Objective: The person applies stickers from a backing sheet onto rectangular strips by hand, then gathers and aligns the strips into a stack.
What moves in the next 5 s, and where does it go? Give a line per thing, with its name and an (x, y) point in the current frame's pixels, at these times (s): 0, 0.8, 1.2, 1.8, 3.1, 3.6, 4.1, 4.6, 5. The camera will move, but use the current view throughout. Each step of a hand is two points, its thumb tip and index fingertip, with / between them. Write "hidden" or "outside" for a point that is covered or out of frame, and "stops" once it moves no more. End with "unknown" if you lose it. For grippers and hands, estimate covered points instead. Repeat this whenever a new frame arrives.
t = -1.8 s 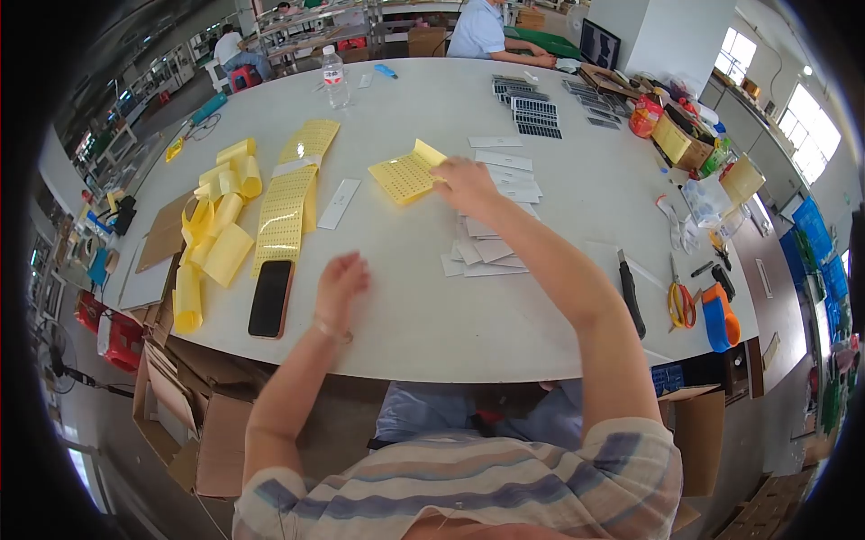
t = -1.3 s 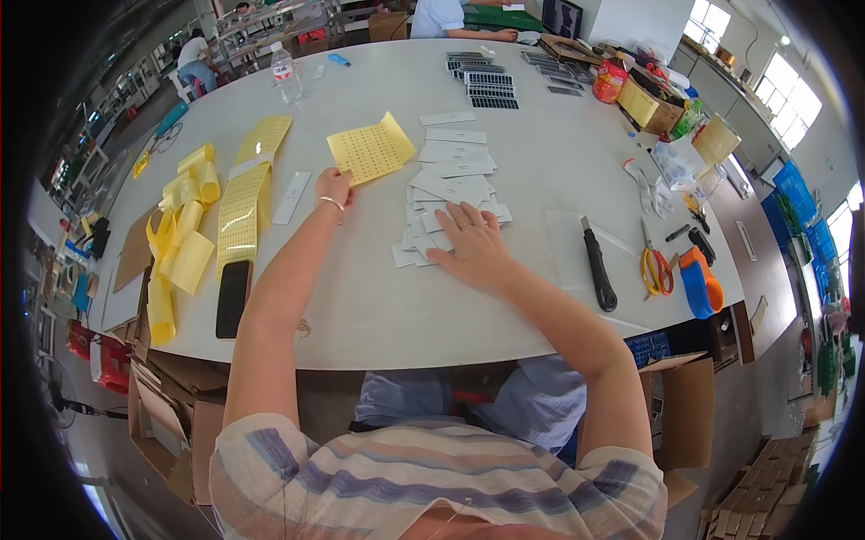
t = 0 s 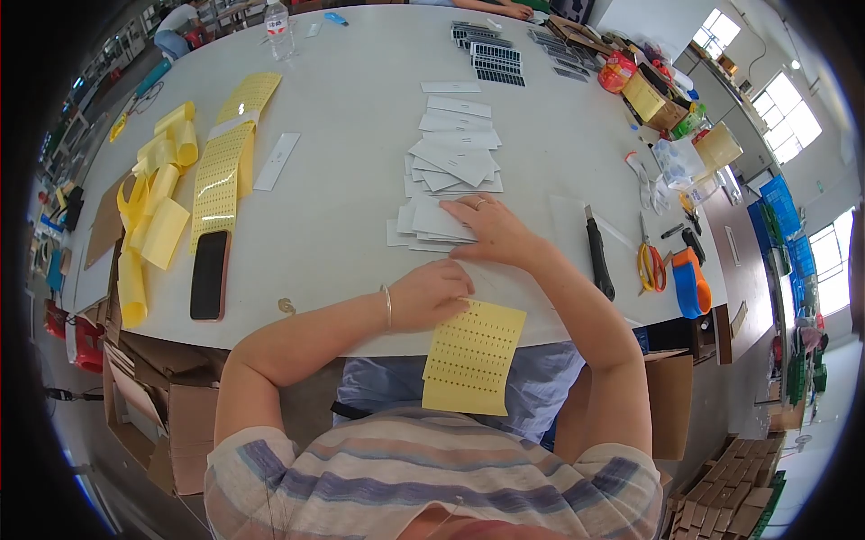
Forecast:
yellow sticker sheet: (473, 355) (467, 337) (467, 330) (464, 337) (467, 343) (468, 356) (472, 343) stops
white rectangular strip: (446, 219) (457, 229) (457, 229) (455, 229) (464, 275) hidden hidden hidden hidden
white rectangular strip: hidden hidden hidden hidden (455, 233) (448, 267) (442, 274) (442, 274) hidden
white rectangular strip: hidden hidden hidden hidden hidden (448, 228) (448, 228) (448, 229) (446, 277)
left hand: (464, 308)/(457, 304) (452, 288)/(451, 297) (449, 281)/(449, 293) (453, 287)/(451, 299) (456, 293)/(449, 307) (456, 309)/(450, 319) (453, 288)/(452, 304) (458, 294)/(447, 310) (455, 286)/(446, 303)
right hand: (459, 250)/(444, 205) (478, 288)/(473, 278) (475, 255)/(476, 253) (469, 243)/(459, 212) (483, 229)/(484, 224) (479, 282)/(470, 257) (469, 289)/(471, 286) (474, 240)/(474, 228) (469, 294)/(469, 284)

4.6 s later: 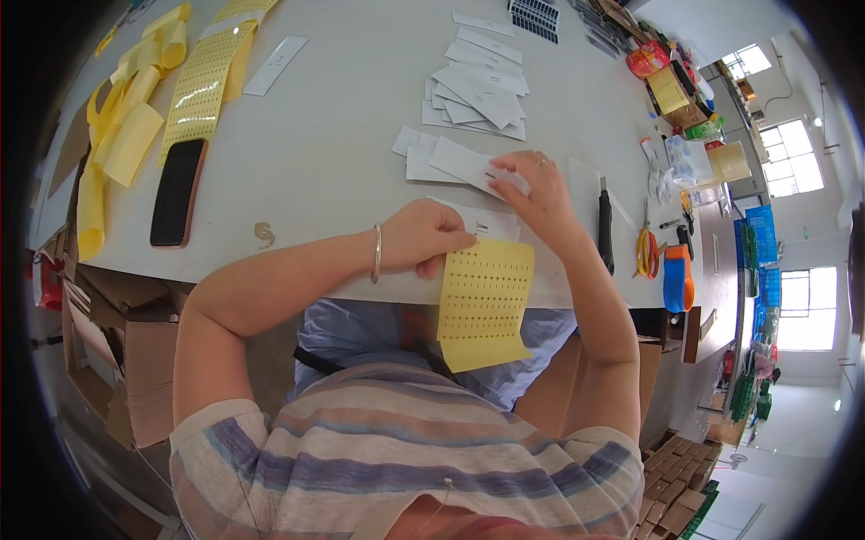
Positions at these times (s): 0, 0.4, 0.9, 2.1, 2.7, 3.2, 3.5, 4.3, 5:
white rectangular strip: (476, 167) (475, 221) (475, 221) hidden hidden hidden hidden hidden hidden
white rectangular strip: hidden (473, 166) (469, 163) (457, 208) hidden hidden hidden hidden hidden
white rectangular strip: hidden hidden hidden (462, 171) (454, 164) (466, 208) (469, 219) (469, 219) hidden
white rectangular strip: hidden hidden hidden hidden hidden (465, 165) (465, 165) (465, 164) (464, 199)
right hand: (497, 185)/(499, 172) (486, 244)/(487, 233) (492, 173)/(494, 165) (487, 248)/(488, 238) (466, 168)/(468, 158) (485, 234)/(483, 207) (483, 247)/(487, 239) (488, 176)/(489, 150) (493, 214)/(488, 194)

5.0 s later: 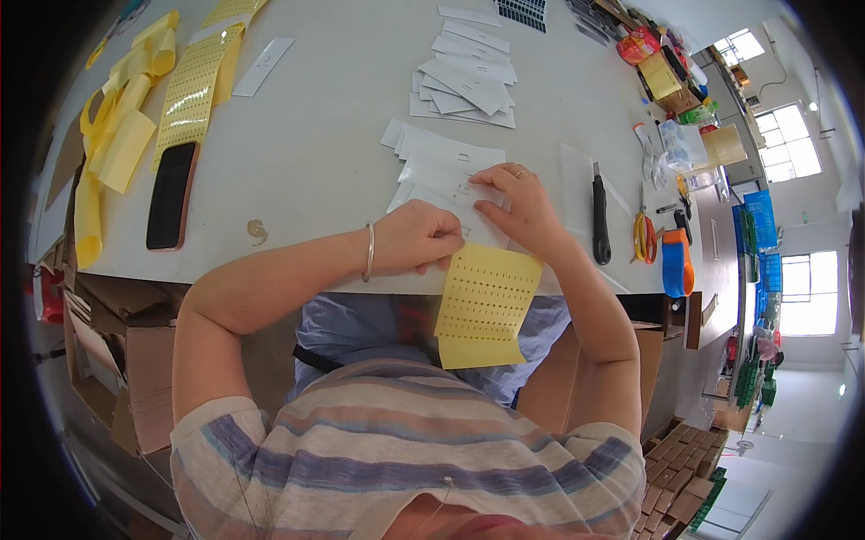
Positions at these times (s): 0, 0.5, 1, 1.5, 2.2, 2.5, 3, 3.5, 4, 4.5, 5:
yellow sticker sheet: (487, 304) (491, 291) (494, 285) (487, 303) (473, 296) (483, 257) (497, 229) (475, 239) (442, 259) (435, 267) (421, 291)
white rectangular strip: (454, 153) (454, 153) (450, 153) (449, 150) (476, 218) hidden hidden hidden hidden hidden hidden
left hand: (458, 245)/(449, 258) (459, 221)/(450, 241) (458, 217)/(449, 237) (464, 243)/(446, 256) (462, 236)/(452, 238) (450, 185)/(447, 200) (469, 211)/(463, 144) (446, 234)/(459, 179) (414, 226)/(427, 181) (414, 234)/(416, 208) (446, 237)/(445, 222)
right hand: (484, 201)/(478, 182) (476, 226)/(476, 215) (476, 157)/(475, 151) (470, 171)/(471, 137) (516, 193)/(507, 180) (535, 224)/(538, 197) (531, 227)/(546, 193) (516, 230)/(523, 198) (487, 236)/(495, 201) (489, 234)/(496, 216) (461, 237)/(471, 231)

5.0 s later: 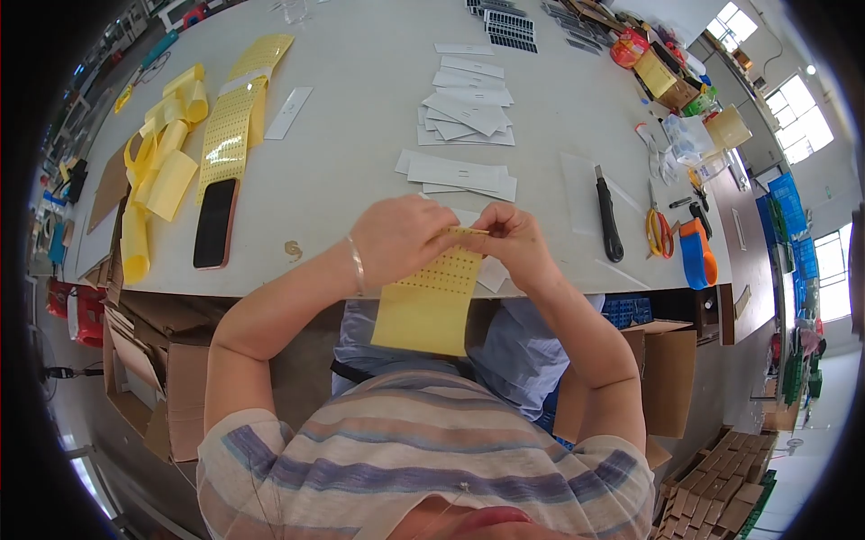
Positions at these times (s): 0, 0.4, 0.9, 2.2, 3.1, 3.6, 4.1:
yellow sticker sheet: (432, 289) (439, 295) (439, 297) (443, 300) (437, 312) (446, 303) (445, 309)
white rectangular strip: (457, 173) (457, 173) (451, 170) (442, 205) hidden hidden hidden
left hand: (449, 239)/(448, 227) (448, 224)/(434, 229) (447, 227)/(435, 235) (438, 223)/(435, 236) (439, 240)/(435, 248) (443, 231)/(436, 245) (440, 241)/(435, 251)
right hand: (465, 241)/(473, 234) (477, 219)/(474, 211) (477, 167)/(477, 167) (473, 201)/(473, 198) (466, 235)/(462, 219) (474, 175)/(475, 170) (475, 196)/(473, 159)

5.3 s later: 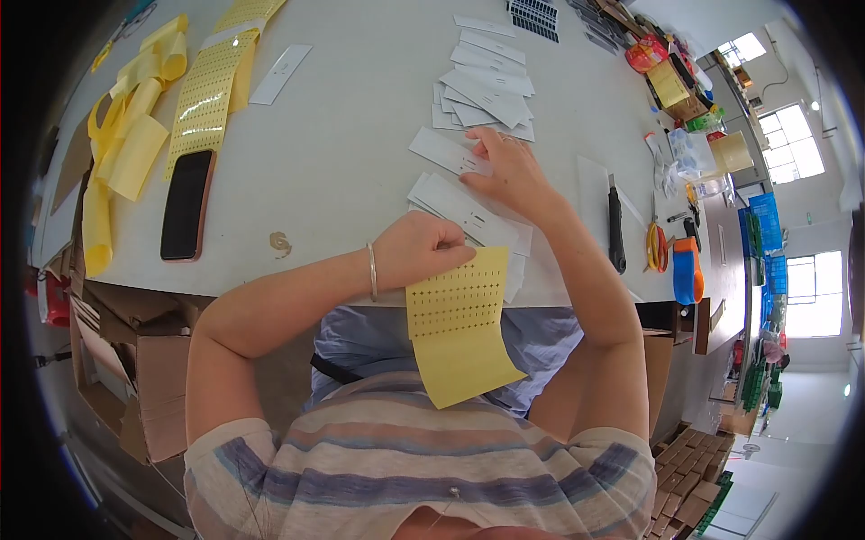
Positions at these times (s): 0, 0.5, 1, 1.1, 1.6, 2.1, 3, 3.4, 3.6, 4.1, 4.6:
yellow sticker sheet: (459, 324) (470, 348) (478, 338) (480, 337) (503, 319) (509, 293) (505, 305) (503, 307) (509, 305) stops
white rectangular strip: (453, 154) (460, 227) (460, 227) (460, 227) (460, 227) hidden hidden hidden hidden hidden hidden
white rectangular strip: hidden (490, 93) (483, 110) (489, 124) (509, 148) (530, 155) (506, 150) (489, 197) (489, 197) (489, 197) hidden
white rectangular strip: hidden hidden hidden hidden hidden hidden hidden (527, 153) (527, 153) (514, 147) (498, 176)
left hand: (467, 254)/(450, 260) (481, 304)/(479, 299) (484, 302)/(485, 298) (483, 303)/(484, 297) (508, 265)/(493, 261) (509, 224)/(499, 225) (501, 244)/(493, 245) (494, 238)/(485, 241) (498, 230)/(487, 237) (504, 238)/(489, 243) (502, 241)/(492, 242)
right hand: (468, 177)/(472, 137) (503, 149)/(505, 125) (483, 134)/(483, 99) (493, 155)/(494, 116) (520, 171)/(526, 140) (531, 227)/(537, 218) (517, 178)/(521, 141) (516, 236)/(518, 222) (520, 236)/(523, 231) (521, 161)/(524, 142) (513, 200)/(512, 167)

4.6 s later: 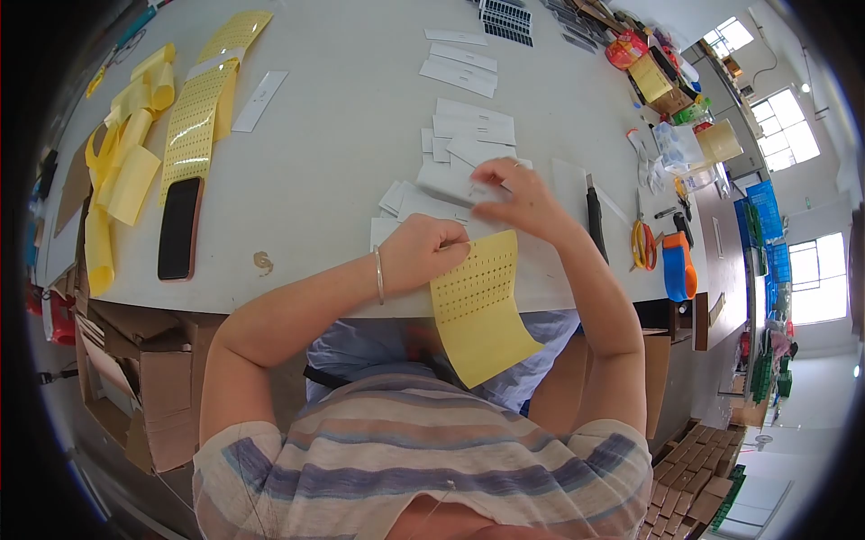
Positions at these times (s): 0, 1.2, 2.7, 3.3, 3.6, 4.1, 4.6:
yellow sticker sheet: (480, 308) (484, 306) (489, 305) (488, 306) (488, 307) (492, 292) (491, 305)
white rectangular strip: (461, 186) (453, 206) hidden hidden hidden hidden hidden
white rectangular strip: (482, 153) (485, 160) (463, 194) (463, 194) hidden hidden hidden
white rectangular strip: hidden hidden (485, 158) (476, 165) (461, 198) stops
right hand: (480, 209)/(478, 176) (499, 183)/(505, 147) (500, 186)/(501, 157) (495, 191)/(497, 164) (484, 232)/(476, 210) (500, 167)/(500, 164) (487, 165)/(486, 134)

